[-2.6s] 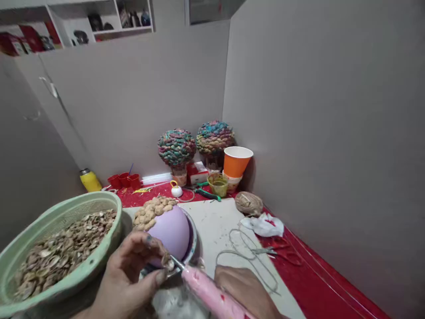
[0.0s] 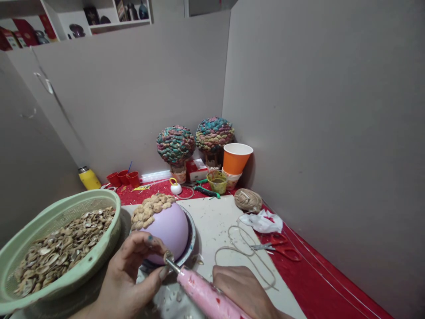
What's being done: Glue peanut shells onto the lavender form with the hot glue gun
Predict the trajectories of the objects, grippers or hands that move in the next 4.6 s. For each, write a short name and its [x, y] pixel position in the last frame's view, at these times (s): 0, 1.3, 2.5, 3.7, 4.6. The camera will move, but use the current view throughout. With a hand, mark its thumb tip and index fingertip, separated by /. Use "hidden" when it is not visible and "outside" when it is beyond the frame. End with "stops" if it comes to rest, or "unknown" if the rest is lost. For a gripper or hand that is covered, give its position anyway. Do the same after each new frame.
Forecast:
pink hot glue gun: [208, 297] [209, 299] [233, 269] [222, 256] [222, 256]
peanut shell: [168, 258] [163, 253] [140, 249] [87, 256] [145, 227]
left hand: [165, 266]/[155, 249] [156, 257]/[149, 244] [133, 257]/[114, 241] [76, 272]/[50, 272] [140, 236]/[148, 237]
right hand: outside/[220, 316] outside [214, 265]/[223, 275] [165, 201]/[164, 190] [150, 193]/[152, 198]

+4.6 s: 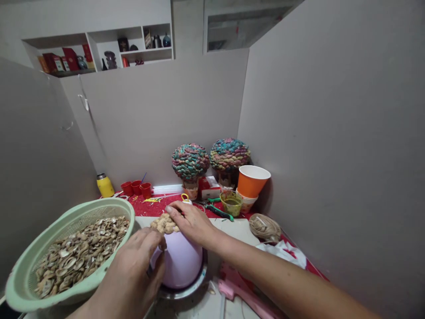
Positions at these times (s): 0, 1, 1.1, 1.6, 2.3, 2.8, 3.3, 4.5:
peanut shell: [162, 243] hidden hidden [171, 242] stops
left hand: [158, 252]/[166, 254] [164, 246]/[177, 241] [166, 249]/[177, 241] [161, 226]/[168, 216] [161, 229]/[170, 219] stops
right hand: [167, 208]/[167, 213] [168, 210]/[169, 216] [169, 210]/[168, 215] [176, 209]/[171, 211] [174, 247]/[168, 246] [174, 246]/[169, 245] [175, 245]/[171, 248] [185, 257]/[173, 248]

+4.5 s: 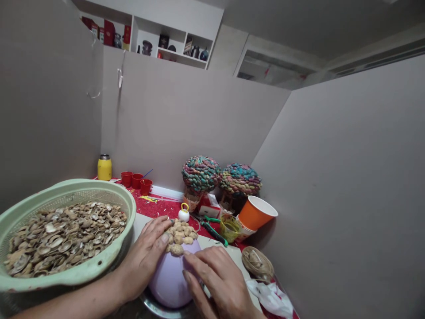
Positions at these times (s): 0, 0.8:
right hand: [193, 272]/[184, 258] [185, 261]/[176, 253]

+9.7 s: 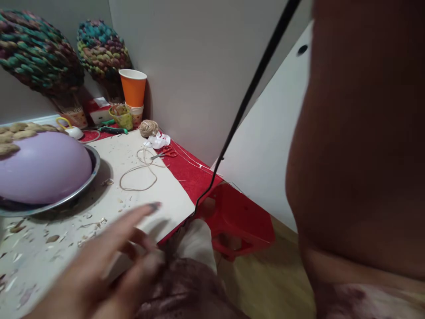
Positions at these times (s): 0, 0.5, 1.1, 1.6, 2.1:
pink hot glue gun: hidden hidden [229, 271] [217, 261] outside

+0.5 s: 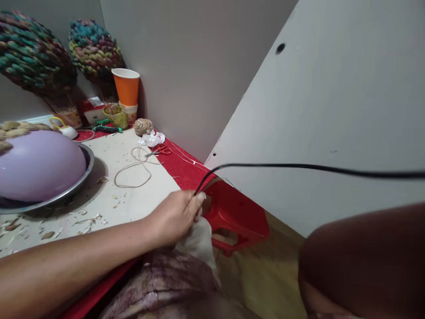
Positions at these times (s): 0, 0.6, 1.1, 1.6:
pink hot glue gun: hidden [222, 262] [210, 253] outside
left hand: [205, 196]/[202, 221] [255, 186]/[254, 183] [268, 171]/[266, 167] [195, 286]/[194, 277]

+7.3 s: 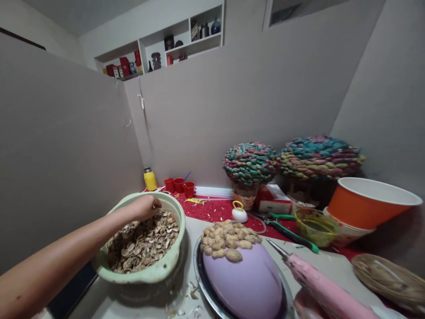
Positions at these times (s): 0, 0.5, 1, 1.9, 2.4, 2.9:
peanut shell: hidden hidden [239, 280] [295, 318] [284, 307] outside
left hand: [163, 212]/[164, 207] [165, 211]/[163, 212] [249, 288]/[235, 268] outside/[287, 302] outside/[286, 310] outside/[283, 309]

